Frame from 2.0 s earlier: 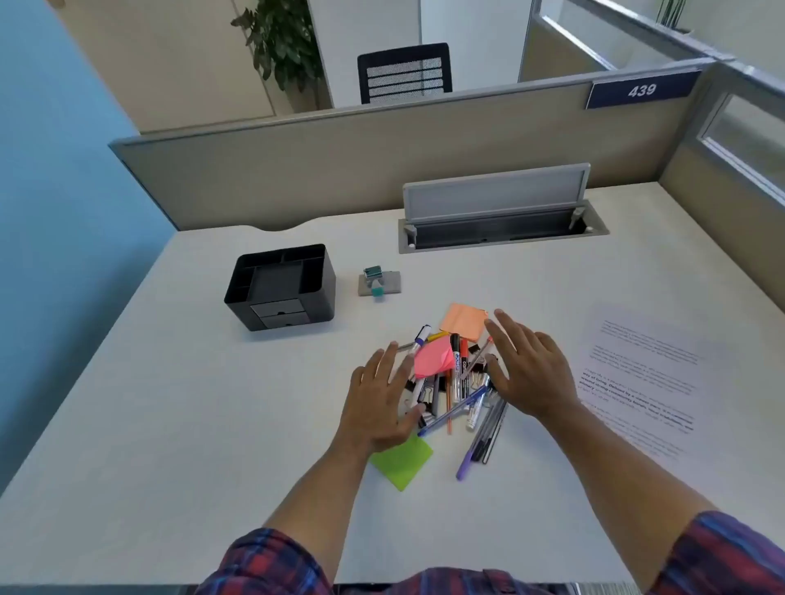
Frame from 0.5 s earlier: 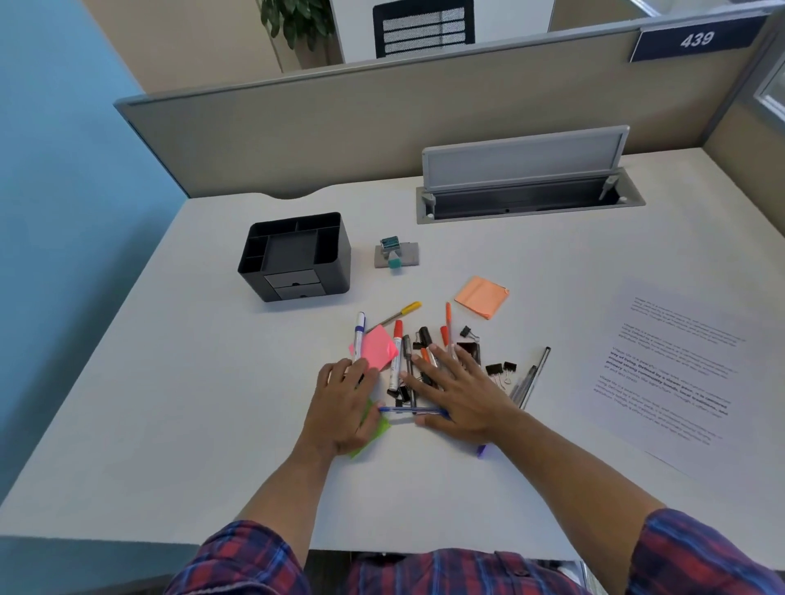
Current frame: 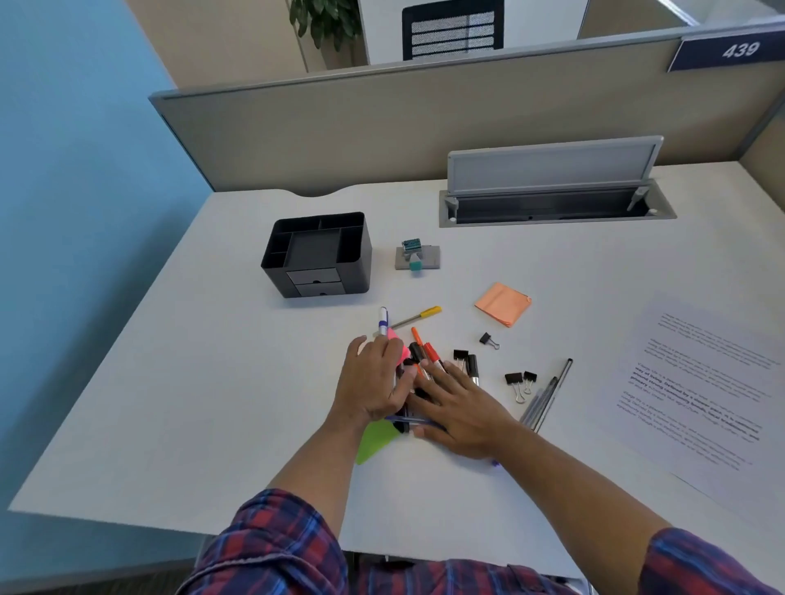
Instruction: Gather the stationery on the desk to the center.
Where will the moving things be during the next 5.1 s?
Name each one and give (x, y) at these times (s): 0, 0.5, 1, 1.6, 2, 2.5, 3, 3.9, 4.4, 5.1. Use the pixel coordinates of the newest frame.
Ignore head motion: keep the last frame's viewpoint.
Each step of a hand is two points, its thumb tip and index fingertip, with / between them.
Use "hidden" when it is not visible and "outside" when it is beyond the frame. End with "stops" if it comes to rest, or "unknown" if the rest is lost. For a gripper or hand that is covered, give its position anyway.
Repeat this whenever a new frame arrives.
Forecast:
pile of pens, markers and binder clips: (415, 374) (411, 376) (385, 376) (364, 378) (375, 384) (374, 385) (376, 388) (381, 400) (370, 397) (368, 398)
green sticky note pad: (375, 438) (375, 438) (351, 452) (321, 473) (325, 479) (323, 484) (298, 485) (243, 462) stops
pink sticky note pad: (396, 346) (388, 350) (366, 357) (341, 370) (315, 383) stops
left hand: (411, 365)/(398, 354) (412, 365)/(394, 335) (381, 377)/(374, 343) (348, 385)/(346, 350) (355, 425)/(330, 371) (351, 429)/(326, 381) (323, 426)/(306, 385) (396, 382)/(376, 333) (382, 374)/(351, 339) (391, 372)/(357, 325)
right hand: (416, 425)/(406, 388) (420, 407)/(421, 358) (389, 406)/(391, 361) (378, 404)/(376, 360) (474, 358)/(487, 327) (485, 376)/(499, 343) (423, 385)/(429, 350) (444, 350)/(463, 318) (394, 380)/(405, 343) (469, 338)/(494, 303)

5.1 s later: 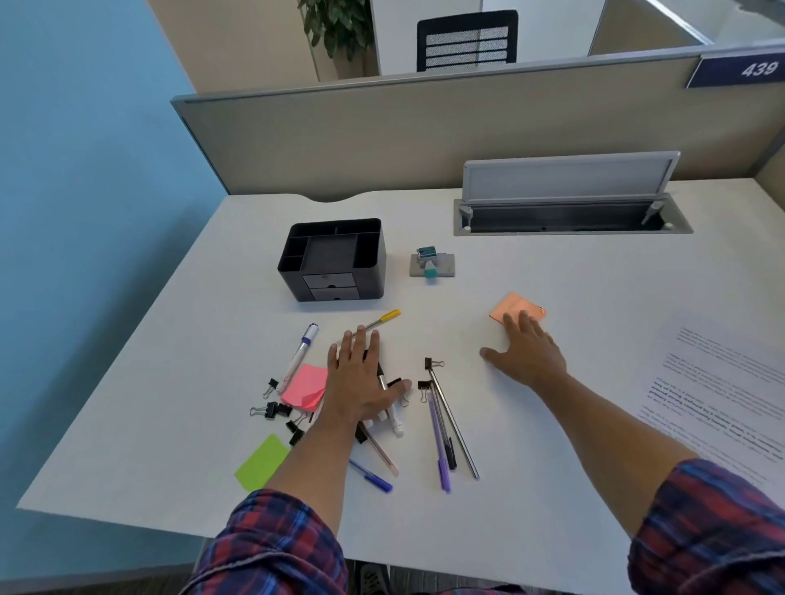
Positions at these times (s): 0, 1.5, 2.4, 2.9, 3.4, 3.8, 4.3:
pile of pens, markers and binder clips: (383, 405) (353, 394) (335, 388) (329, 387) (322, 378) (316, 370) (305, 373)
orange sticky note pad: (518, 310) (418, 353) (393, 350) (391, 352) (382, 353) stops
green sticky note pad: (263, 465) (263, 465) (263, 465) (263, 465) (269, 487) (274, 485) (266, 473)
pink sticky note pad: (305, 388) (306, 379) (292, 361) (292, 367) (289, 361) stops
left hand: (406, 379)/(372, 331) (345, 409)/(311, 384) (337, 401)/(316, 364) (370, 485)/(361, 412) (337, 433)/(341, 388) (351, 420)/(351, 374) (548, 373)/(540, 365)
right hand: (485, 347)/(510, 312) (386, 403)/(399, 359) (332, 390)/(354, 351) (367, 377)/(382, 336) (358, 385)/(372, 346) (361, 379)/(368, 345) (571, 372)/(581, 357)

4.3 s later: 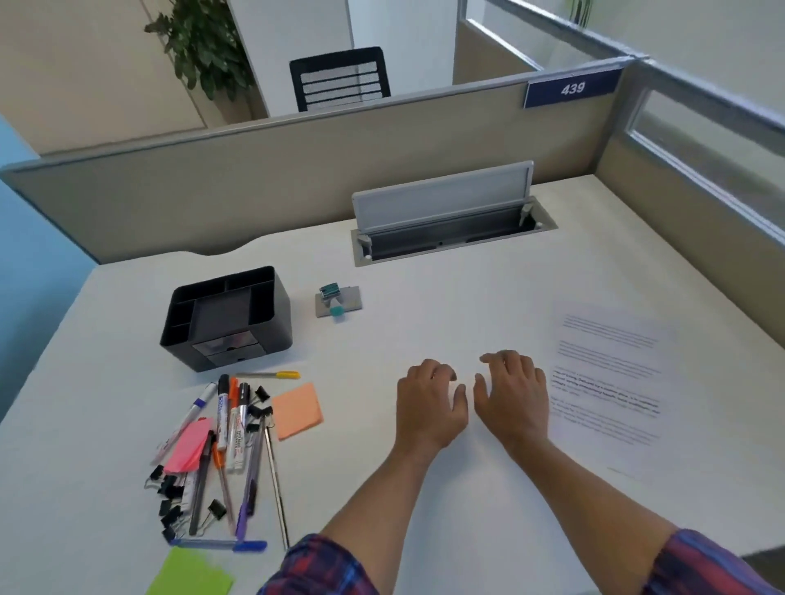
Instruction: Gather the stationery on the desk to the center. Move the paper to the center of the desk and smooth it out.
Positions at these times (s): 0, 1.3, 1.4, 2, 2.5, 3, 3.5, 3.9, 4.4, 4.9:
printed white paper: (610, 386) (593, 380) (590, 373) (501, 348) (444, 394) (449, 404) (449, 410) (449, 419) (447, 423) (448, 427)
left hand: (461, 390)/(453, 383) (572, 383)/(535, 357) (558, 373)/(541, 360) (477, 340)/(460, 358) (398, 401)/(388, 403) (406, 402)/(385, 365) (418, 417)/(398, 375) (428, 441)/(401, 382) (428, 445)/(400, 387) (428, 445)/(401, 390)
right hand: (483, 381)/(488, 365) (615, 377)/(654, 375) (612, 366)/(642, 358) (516, 342)/(519, 324) (470, 383)/(480, 368) (496, 401)/(512, 398) (484, 410)/(485, 367) (483, 423)/(493, 378) (477, 419)/(482, 372) (479, 421)/(483, 374)

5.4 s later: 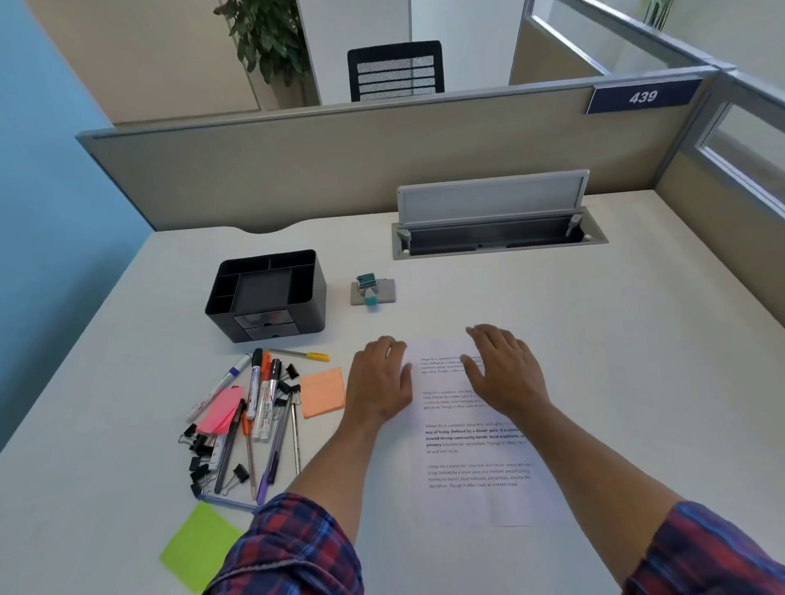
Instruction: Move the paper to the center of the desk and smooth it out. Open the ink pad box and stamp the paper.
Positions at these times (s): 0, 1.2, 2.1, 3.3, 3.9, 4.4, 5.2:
teal rubber stamp: (368, 288) (366, 284) (409, 282) (397, 262) (389, 270) (398, 259) (401, 242)
left hand: (407, 367)/(401, 350) (366, 311)/(342, 287) (376, 304)/(344, 279) (362, 307)/(362, 279) (364, 309)/(365, 280) (367, 307)/(351, 276) (366, 308)/(352, 283)
right hand: (468, 359)/(473, 332) (360, 297)/(364, 298) (405, 281)/(398, 281) (389, 309)/(392, 273) (396, 303)/(389, 279) (392, 285)/(390, 270) (394, 264)/(391, 251)

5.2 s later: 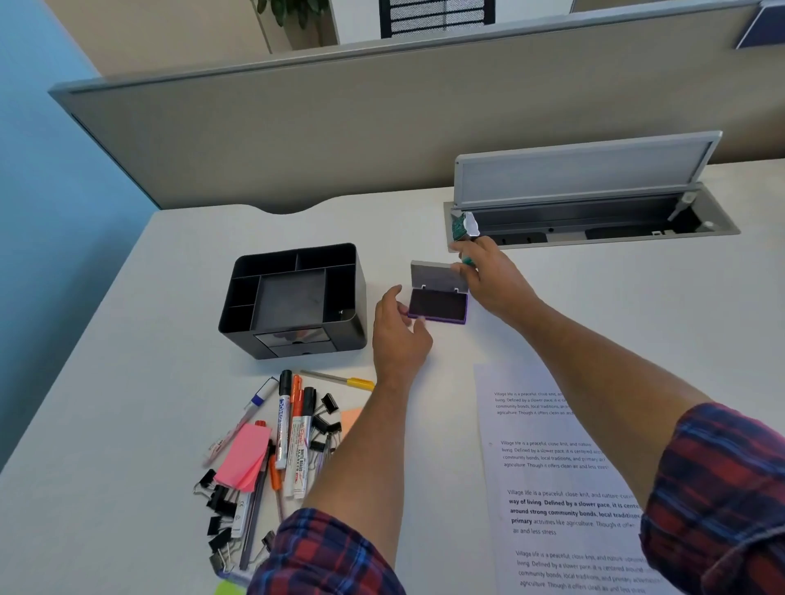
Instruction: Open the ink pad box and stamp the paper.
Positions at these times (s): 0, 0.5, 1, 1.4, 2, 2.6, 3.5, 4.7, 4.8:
teal rubber stamp: (465, 232) (454, 227) (464, 260) (469, 274) (467, 279) (451, 294) (444, 298) stops
left hand: (420, 320)/(401, 287) (424, 329)/(409, 300) (437, 325)/(414, 305) (438, 326)/(416, 307) (438, 327)/(418, 310) (436, 322)/(420, 316) (431, 323)/(418, 318) stops
right hand: (457, 264)/(453, 245) (455, 262)/(446, 242) (464, 270)/(470, 257) (456, 278)/(461, 268) (460, 286)/(459, 275) (436, 272)/(443, 272) (435, 292)/(437, 283) (433, 281)/(439, 283) (432, 278)/(436, 279)

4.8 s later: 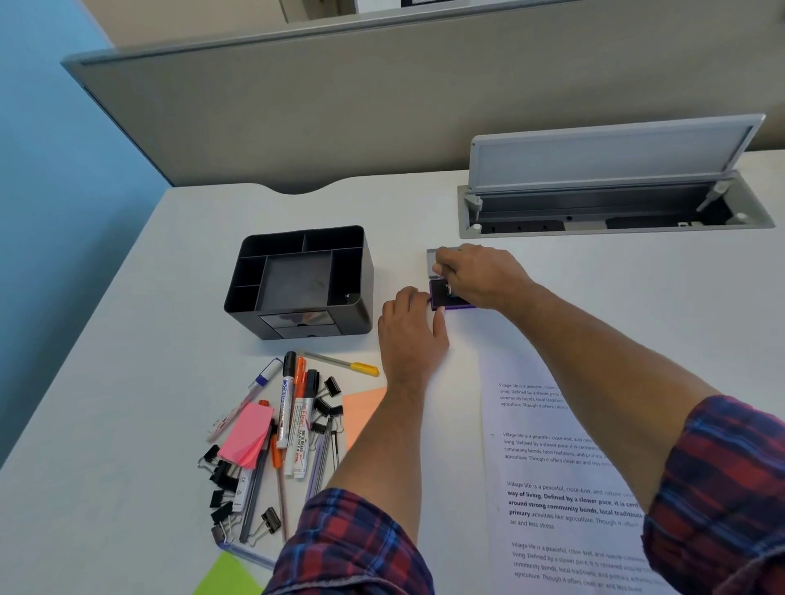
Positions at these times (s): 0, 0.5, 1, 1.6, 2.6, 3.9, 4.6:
teal rubber stamp: (451, 282) (500, 315) (581, 427) (641, 522) outside outside outside
left hand: (436, 310)/(426, 303) (434, 335)/(425, 314) (556, 491)/(531, 419) (589, 563)/(569, 453) (586, 542)/(566, 440) stops
right hand: (442, 265)/(446, 265) (498, 295)/(505, 297) (574, 401)/(590, 413) (625, 497)/(652, 517) (668, 571)/(682, 584) (652, 582)/outside (698, 586)/outside

